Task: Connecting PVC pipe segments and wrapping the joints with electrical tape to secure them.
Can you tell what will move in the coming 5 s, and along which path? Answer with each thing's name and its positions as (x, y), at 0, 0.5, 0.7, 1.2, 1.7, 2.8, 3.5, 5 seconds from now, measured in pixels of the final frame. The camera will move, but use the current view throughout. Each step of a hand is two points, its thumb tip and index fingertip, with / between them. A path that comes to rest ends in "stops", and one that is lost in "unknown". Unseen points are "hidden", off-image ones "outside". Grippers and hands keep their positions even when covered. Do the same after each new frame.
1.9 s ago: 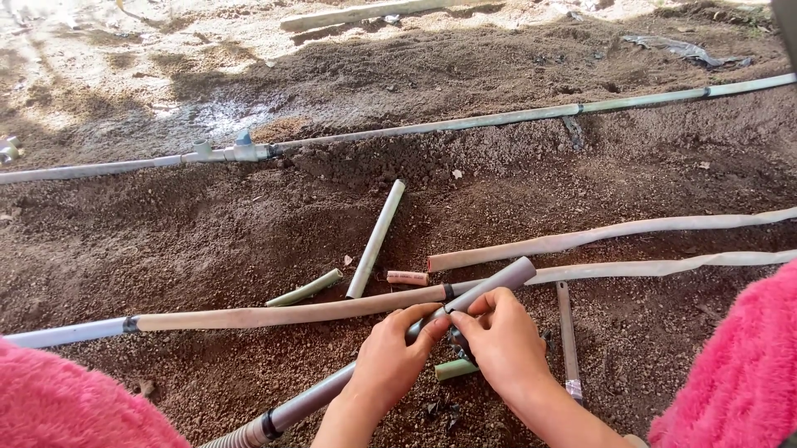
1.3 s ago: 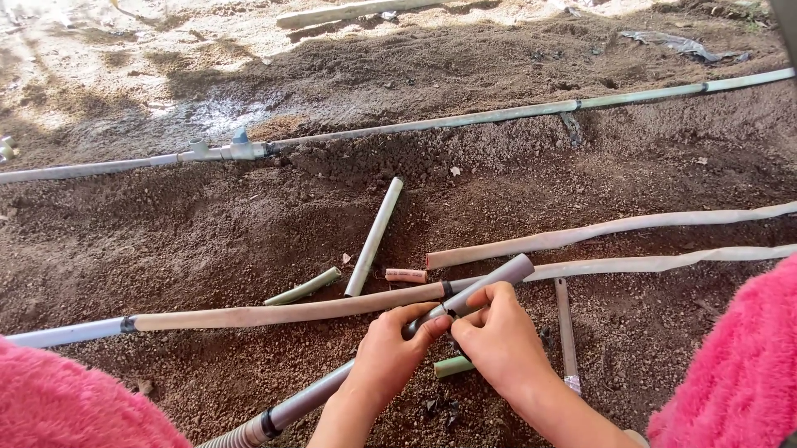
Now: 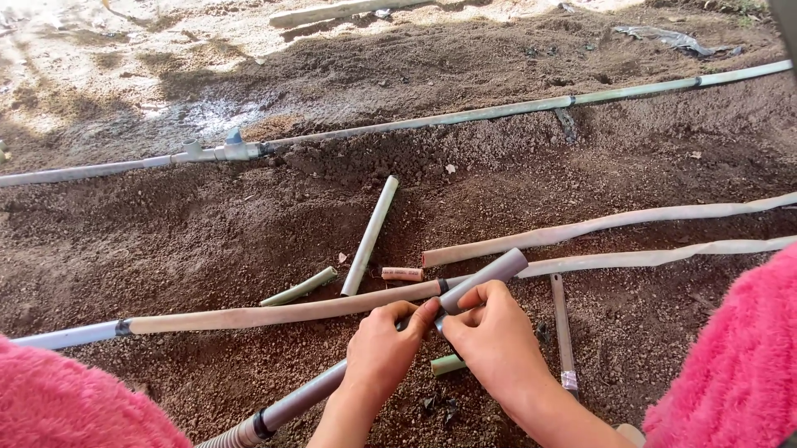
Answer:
grey PVC pipe with corrugated hose: (327, 382) (330, 384) (330, 387) (337, 388) (341, 392) (340, 397) (327, 371) (324, 376)
roll of black electrical tape: (442, 326) (447, 318) (451, 326) (451, 332) hidden (418, 296) (425, 300) (436, 338)
left hand: (437, 300)/(427, 332) (436, 287)/(426, 334) (437, 285)/(424, 335) (442, 298)/(444, 330) (443, 304)/(455, 334) (409, 271)/(406, 292) (416, 280)/(410, 303) (424, 333)/(439, 359)
right hand: (446, 323)/(460, 310) (448, 327)/(470, 312) (453, 319)/(474, 303) (452, 324)/(456, 304) (441, 316)/(452, 310) (444, 324)/(448, 320) (443, 320)/(450, 315) (442, 309)/(441, 314)

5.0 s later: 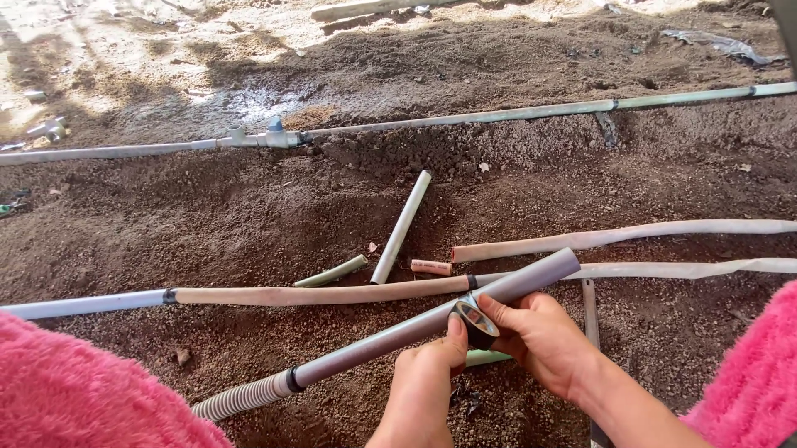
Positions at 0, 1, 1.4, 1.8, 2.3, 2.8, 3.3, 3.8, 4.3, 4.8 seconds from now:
grey PVC pipe with corrugated hose: (361, 352) (362, 353) (357, 354) (365, 346) (362, 351) (361, 358) (358, 351) (354, 365) (348, 349) (328, 327)
roll of black electrical tape: (474, 324) (480, 335) (490, 338) (455, 302) (485, 316) (492, 319) (482, 324) (474, 329) (477, 330) (497, 312)
left hand: (464, 317)/(475, 345) (482, 347)/(478, 352) (440, 339)/(448, 299) (453, 323)/(470, 279) (452, 320)/(463, 289) (504, 275)/(480, 291) (483, 264)/(463, 298) (453, 270)/(449, 305) (451, 266)/(444, 306) (411, 207)/(417, 255)
right hand: (478, 298)/(476, 303) (469, 306)/(470, 307) (474, 309)/(472, 317) (468, 307)/(499, 296) (480, 321)/(488, 354) (474, 319)/(474, 343) (467, 326)/(476, 356) (458, 333)/(467, 369) (459, 338)/(481, 373) (522, 346)/(508, 379)

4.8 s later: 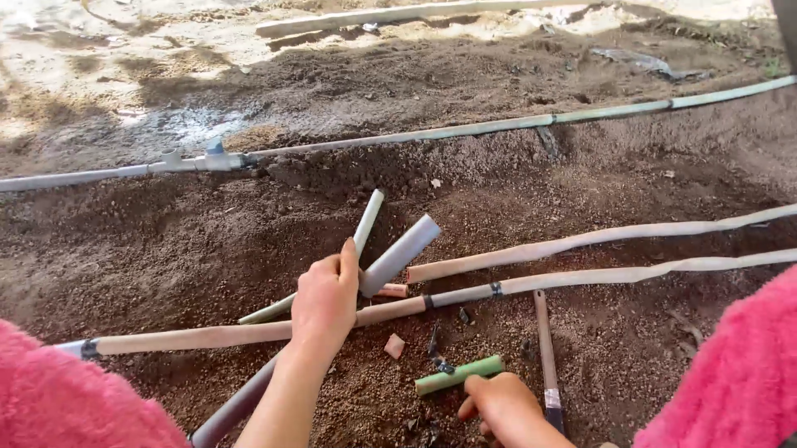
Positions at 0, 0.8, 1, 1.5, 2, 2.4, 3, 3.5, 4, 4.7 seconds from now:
grey PVC pipe with corrugated hose: (261, 383) (282, 423) (279, 427) (279, 432) (288, 433) (290, 443) (285, 447) outside outside (314, 445)
roll of black electrical tape: (443, 348) (473, 316) (478, 318) (483, 320) (494, 335) (492, 333) (487, 346) (491, 355) (492, 356) (471, 345)
left hand: (350, 242)/(360, 292) (388, 348)/(413, 318) (394, 354)/(406, 351) (398, 372)/(401, 364) (413, 374)/(397, 369) (428, 369)/(400, 373) (411, 380)/(394, 374) (410, 388)/(393, 352) (417, 397)/(397, 363) (423, 394)/(392, 393)
right hand: (474, 376)/(462, 412) (439, 307)/(437, 302) (439, 309)/(439, 305) (440, 311)/(440, 309) (443, 319)/(451, 325) (448, 317)/(450, 322) (438, 330)/(448, 333) (437, 337)/(449, 342) (439, 333)/(450, 344) (425, 342)/(422, 340)

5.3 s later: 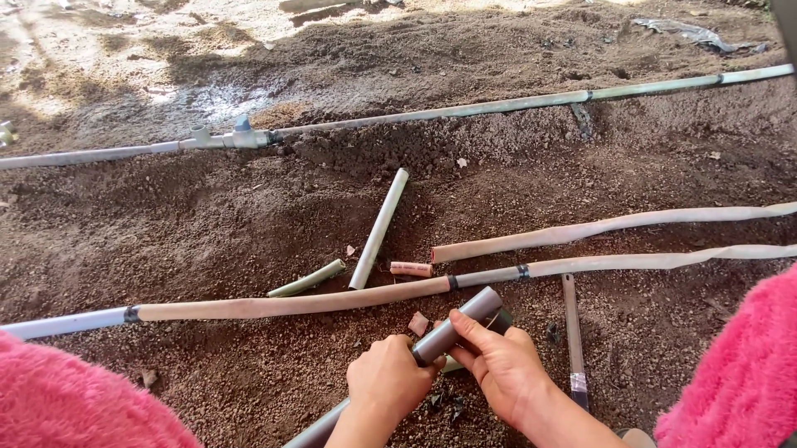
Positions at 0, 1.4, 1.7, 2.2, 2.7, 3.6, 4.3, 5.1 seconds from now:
grey PVC pipe with corrugated hose: (334, 421) (352, 339) (355, 325) (305, 255) (371, 339) outside (308, 435) (307, 429)
roll of black electrical tape: (499, 321) (571, 322) (580, 327) (497, 336) (581, 330) (515, 340) (512, 324) (508, 333)
left hand: (442, 362)/(414, 363) (260, 351)/(289, 370) (277, 317)/(274, 333) (227, 223)/(203, 205) (299, 321)/(306, 332) (428, 363)/(424, 375) (416, 364)/(422, 323) (443, 367)/(417, 321)
right hand: (455, 314)/(459, 317) (488, 295)/(495, 310) (505, 298)/(510, 319) (489, 302)/(488, 320) (503, 295)/(502, 311) (466, 318)/(471, 329) (465, 317)/(466, 314) (454, 319)/(461, 332)

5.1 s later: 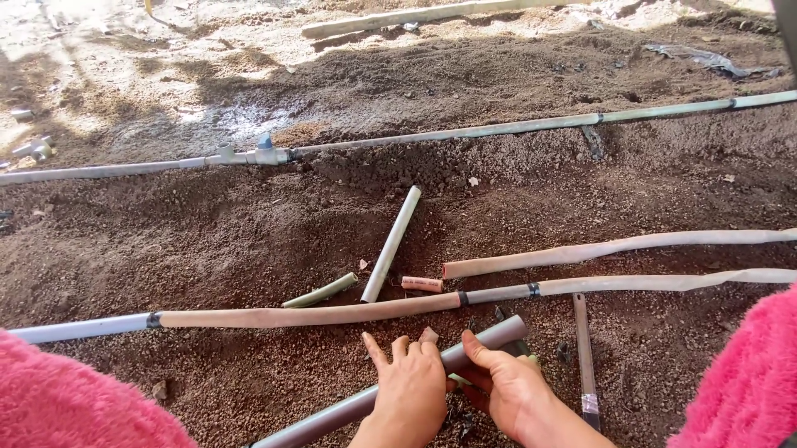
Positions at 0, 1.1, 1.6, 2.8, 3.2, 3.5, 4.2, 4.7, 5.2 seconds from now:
grey PVC pipe with corrugated hose: (326, 419) (328, 412) (309, 410) (375, 365) stops
roll of black electrical tape: (517, 348) (522, 352) (507, 349) (475, 381) (483, 392) (483, 391) (484, 399) stops
long hose of taped beige, blue and green segments: (462, 299) (462, 299) (462, 299) (464, 294) (472, 318) (405, 301) (409, 356) (390, 373) (413, 350)
left hand: (452, 382)/(427, 335) (444, 385)/(431, 340) (423, 383)/(412, 367) (347, 338)/(341, 300) (351, 349)/(345, 330) (259, 325)/(265, 320) (365, 363)/(378, 356) (292, 394)/(301, 381) (415, 346)/(407, 331)
right hand: (463, 333)/(470, 347) (462, 328)/(468, 345) (465, 331)/(481, 356) (484, 382)/(477, 379) (498, 379)/(484, 375) (501, 378)/(485, 374) (500, 380)/(483, 379) (514, 327)/(501, 355) (516, 325)/(516, 336)

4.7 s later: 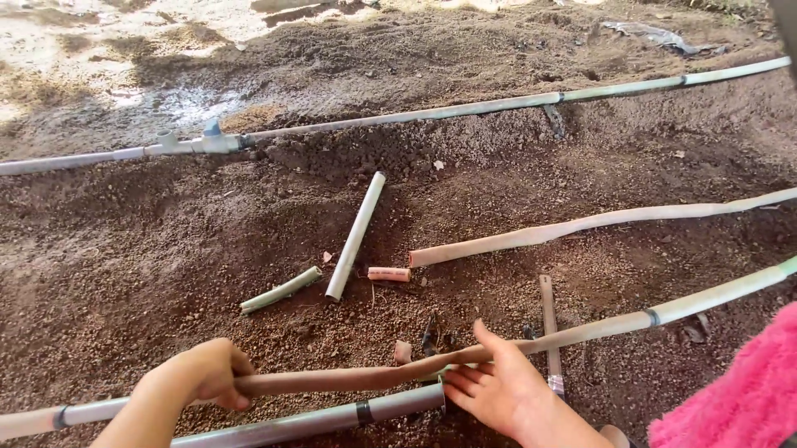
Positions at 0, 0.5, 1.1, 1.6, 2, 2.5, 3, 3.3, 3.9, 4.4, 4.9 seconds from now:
grey PVC pipe with corrugated hose: (255, 432) (255, 432) (255, 432) (255, 432) (228, 438) outside outside stops
roll of black electrical tape: (446, 393) (446, 393) (446, 393) (447, 394) (440, 385) (457, 400) (409, 435) stops
long hose of taped beige, blue and green segments: (349, 378) (370, 355) (309, 366) (227, 386) (227, 386) (227, 386) (249, 378) (247, 377) (258, 367) (372, 312) (370, 325)
left hand: (248, 405)/(259, 389) (373, 350)/(367, 332) (183, 383)/(181, 386) (374, 386)/(371, 357) (402, 421)/(391, 385) (340, 433)/(337, 417) (192, 439)/(192, 437) (206, 418)/(207, 407) (146, 367)/(152, 368) (331, 317)/(342, 322) (305, 343)/(314, 335)
right hand: (477, 320)/(465, 348) (479, 317)/(479, 327) (504, 347)/(504, 364) (453, 391)/(451, 393) (437, 378)/(442, 379) (456, 402)/(464, 406) (434, 397)/(425, 401) (432, 374)/(423, 379) (474, 316)/(463, 323) (539, 297)/(529, 295) (475, 367)/(459, 352)

